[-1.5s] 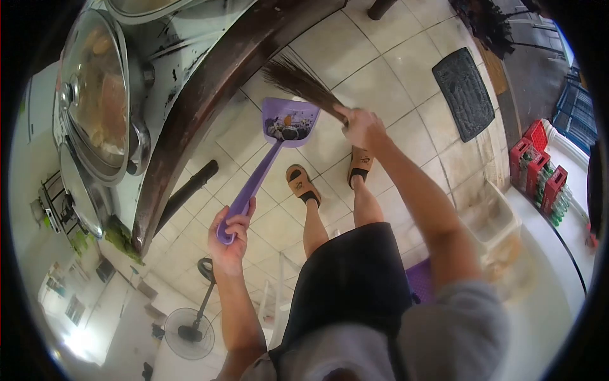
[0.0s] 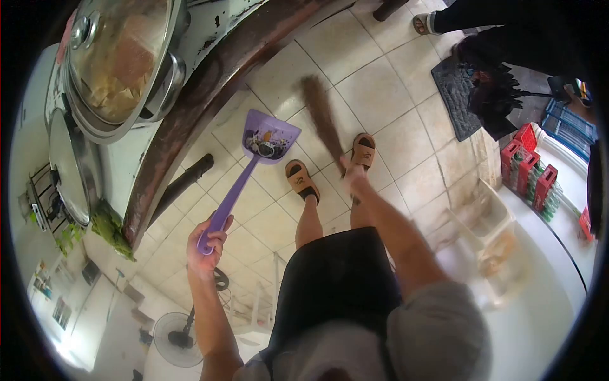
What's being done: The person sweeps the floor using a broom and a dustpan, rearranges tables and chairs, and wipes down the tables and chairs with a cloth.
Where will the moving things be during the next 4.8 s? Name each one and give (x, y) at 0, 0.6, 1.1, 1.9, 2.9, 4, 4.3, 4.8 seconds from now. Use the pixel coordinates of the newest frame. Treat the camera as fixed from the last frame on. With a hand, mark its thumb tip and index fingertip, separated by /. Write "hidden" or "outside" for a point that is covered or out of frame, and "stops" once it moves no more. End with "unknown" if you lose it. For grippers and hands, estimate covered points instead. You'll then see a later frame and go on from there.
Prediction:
brown stick broom: (325, 124) (295, 144) (311, 169) (324, 145) (245, 191) (216, 184) (227, 208) (231, 202)
purple long-handled dustpan: (265, 143) (252, 160) (256, 167) (242, 185) (211, 217) (185, 229) (185, 224) (184, 222)
left hand: (207, 222)/(219, 211) (202, 226)/(217, 219) (206, 221)/(223, 217) (203, 240)/(213, 234) (193, 267)/(200, 259) (174, 263)/(185, 260) (172, 262)/(182, 259) (169, 264)/(178, 261)
right hand: (343, 178)/(346, 160) (330, 184)/(330, 165) (349, 211)/(351, 187) (346, 198)/(354, 174) (286, 232)/(281, 213) (244, 209)/(239, 194) (256, 231)/(255, 215) (259, 239)/(256, 222)

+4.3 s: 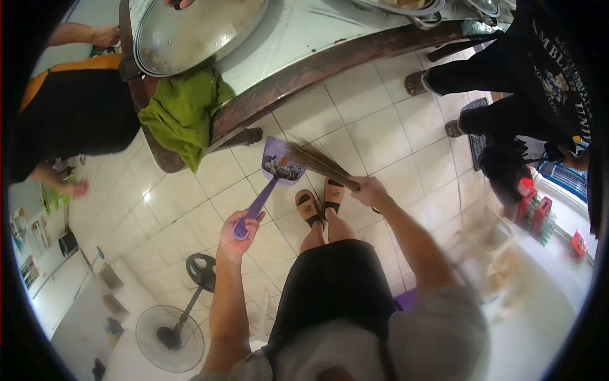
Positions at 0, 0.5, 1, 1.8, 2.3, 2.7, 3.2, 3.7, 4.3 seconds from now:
brown stick broom: (324, 166) (316, 167) (306, 193) (363, 167) (379, 216) (329, 227) (349, 215) (363, 218) (300, 237)
purple long-handled dustpan: (283, 165) (279, 164) (267, 178) (287, 186) (301, 191) (311, 193) (319, 194) (320, 200) (282, 211)
left hand: (243, 211)/(257, 210) (235, 213)/(248, 213) (235, 217)/(247, 217) (240, 221)/(243, 213) (234, 228)/(241, 218) (240, 221)/(246, 212) (250, 225)/(254, 212) (257, 221)/(258, 215) (237, 221)/(240, 224)
right hand: (354, 192)/(351, 177) (340, 209)/(338, 193) (324, 233)/(330, 215) (354, 202)/(365, 193) (363, 259)/(375, 250) (329, 266)/(338, 251) (334, 255)/(345, 243) (338, 246)/(349, 239) (282, 261)/(296, 252)

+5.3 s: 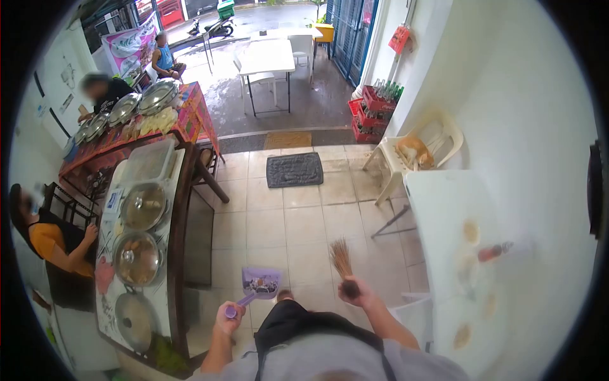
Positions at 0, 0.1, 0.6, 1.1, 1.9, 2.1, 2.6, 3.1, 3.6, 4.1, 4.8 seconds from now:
brown stick broom: (344, 265) (347, 237) (367, 162) (357, 95) (345, 66) (341, 62) (318, 62) (309, 72) (319, 58) (323, 52) (326, 52)
purple long-handled dustpan: (260, 285) (265, 257) (299, 131) (314, 75) (317, 56) (318, 55) (311, 62) (308, 67) (310, 61) (316, 51) (319, 50)
left hand: (233, 304)/(240, 305) (238, 280)/(244, 281) (276, 141)/(280, 144) (296, 80)/(300, 82) (308, 58)/(310, 59) (310, 56)/(312, 58) (306, 64)/(308, 64) (303, 67)/(305, 67) (306, 59)/(307, 59) (312, 51)/(313, 51) (316, 50)/(317, 50)
right hand: (347, 278)/(343, 283) (351, 251)/(347, 255) (373, 183)/(374, 183) (366, 102)/(367, 104) (351, 69)/(354, 72) (345, 64)/(347, 66) (324, 64)/(324, 64) (315, 74)/(315, 74) (326, 58)/(326, 59) (327, 54)/(327, 54) (333, 51)/(332, 52)

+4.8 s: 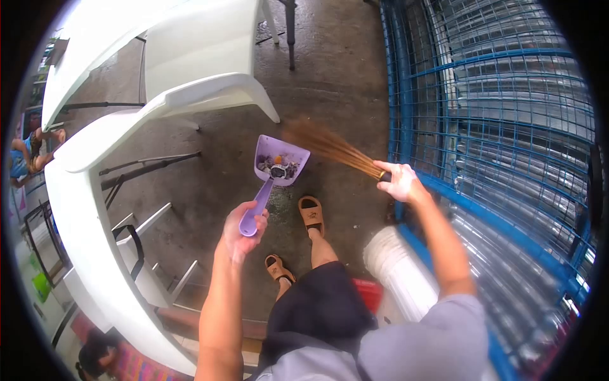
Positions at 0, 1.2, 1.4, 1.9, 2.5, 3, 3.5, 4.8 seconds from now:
brown stick broom: (341, 152) (330, 145) (303, 193) (235, 272) outside outside outside outside
purple long-handled dustpan: (280, 164) (278, 164) (262, 166) (187, 303) outside outside outside outside
left hand: (252, 201)/(262, 207) (242, 204)/(251, 210) (234, 217)/(244, 223) (219, 323)/(227, 317) outside outside outside outside
right hand: (382, 185)/(377, 161) (337, 190)/(341, 173) (339, 239)/(339, 217) (293, 300)/(278, 273) outside outside outside outside

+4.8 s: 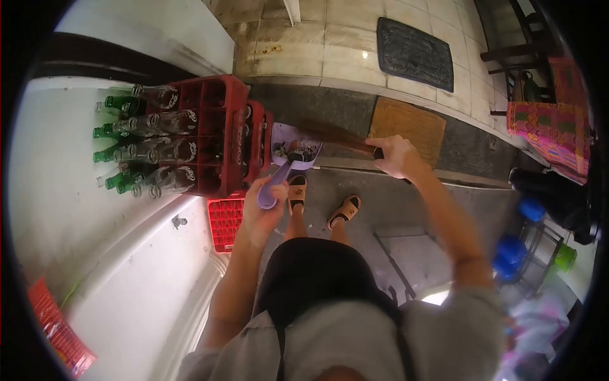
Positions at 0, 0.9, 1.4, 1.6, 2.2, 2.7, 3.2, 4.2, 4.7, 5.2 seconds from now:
brown stick broom: (343, 140) (337, 143) (287, 143) (291, 142) hidden hidden hidden hidden hidden hidden
purple long-handled dustpan: (295, 150) (291, 151) (292, 144) (293, 147) (280, 152) stops
white folding table: (436, 298) (436, 298) (436, 298) (436, 298) (436, 298) (436, 298) (436, 298) (413, 316) (397, 317) (387, 325)
left hand: (265, 177)/(281, 180) (248, 157)/(254, 166) (297, 282)/(284, 275) (324, 313)/(316, 312) (355, 336)/(356, 329) (374, 348)/(377, 335) (411, 339)/(411, 335) (388, 341)/(389, 335) (375, 329)/(375, 322) (364, 346)/(374, 330)
right hand: (383, 159)/(369, 140) (348, 135)/(338, 118) (259, 132)/(246, 113) (265, 123)/(252, 105) (241, 251)/(238, 234) (274, 352)/(273, 349) (364, 377)/(359, 374) (367, 370)/(363, 365) (355, 367)/(350, 362) (339, 377)/(335, 367)

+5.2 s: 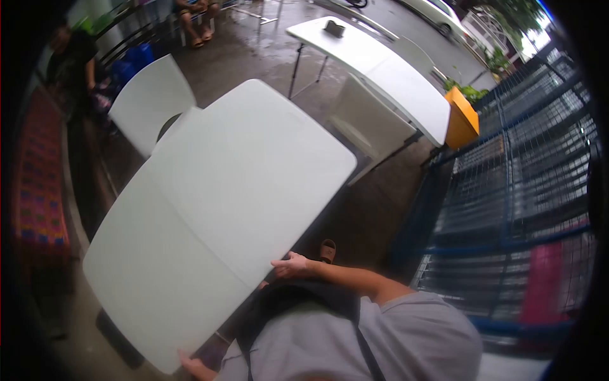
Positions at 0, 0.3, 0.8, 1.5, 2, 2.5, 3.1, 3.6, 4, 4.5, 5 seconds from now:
white folding table: (209, 210) (239, 181) stops
white folding table: (381, 65) (381, 65) (381, 65) (381, 65) (392, 76) (391, 76) (392, 77) (389, 77) (395, 80) (381, 82) (370, 75)
white plastic chair: (366, 124) (366, 124) (366, 124) (372, 130) (393, 152) (401, 179) (404, 183) (414, 201) (399, 227) (420, 187) (420, 187)
left hand: (182, 346)/(173, 341) (228, 262)/(216, 266) (404, 102)/(390, 109) (391, 111)/(387, 111) (419, 151)/(420, 157) (435, 198)/(433, 203) (436, 207)/(431, 215) (443, 235)/(442, 239) (419, 269)/(418, 285) (432, 132)/(430, 142) (415, 132)/(410, 135)
right hand: (274, 262)/(277, 260) (391, 209)/(391, 211) (432, 166)/(430, 164) (452, 129)/(449, 136) (444, 123)/(442, 128) (441, 122)/(439, 128) (443, 121)/(440, 128) (440, 124)/(436, 130) (443, 124)/(438, 131) (446, 114)/(441, 110) (435, 107)/(435, 112)

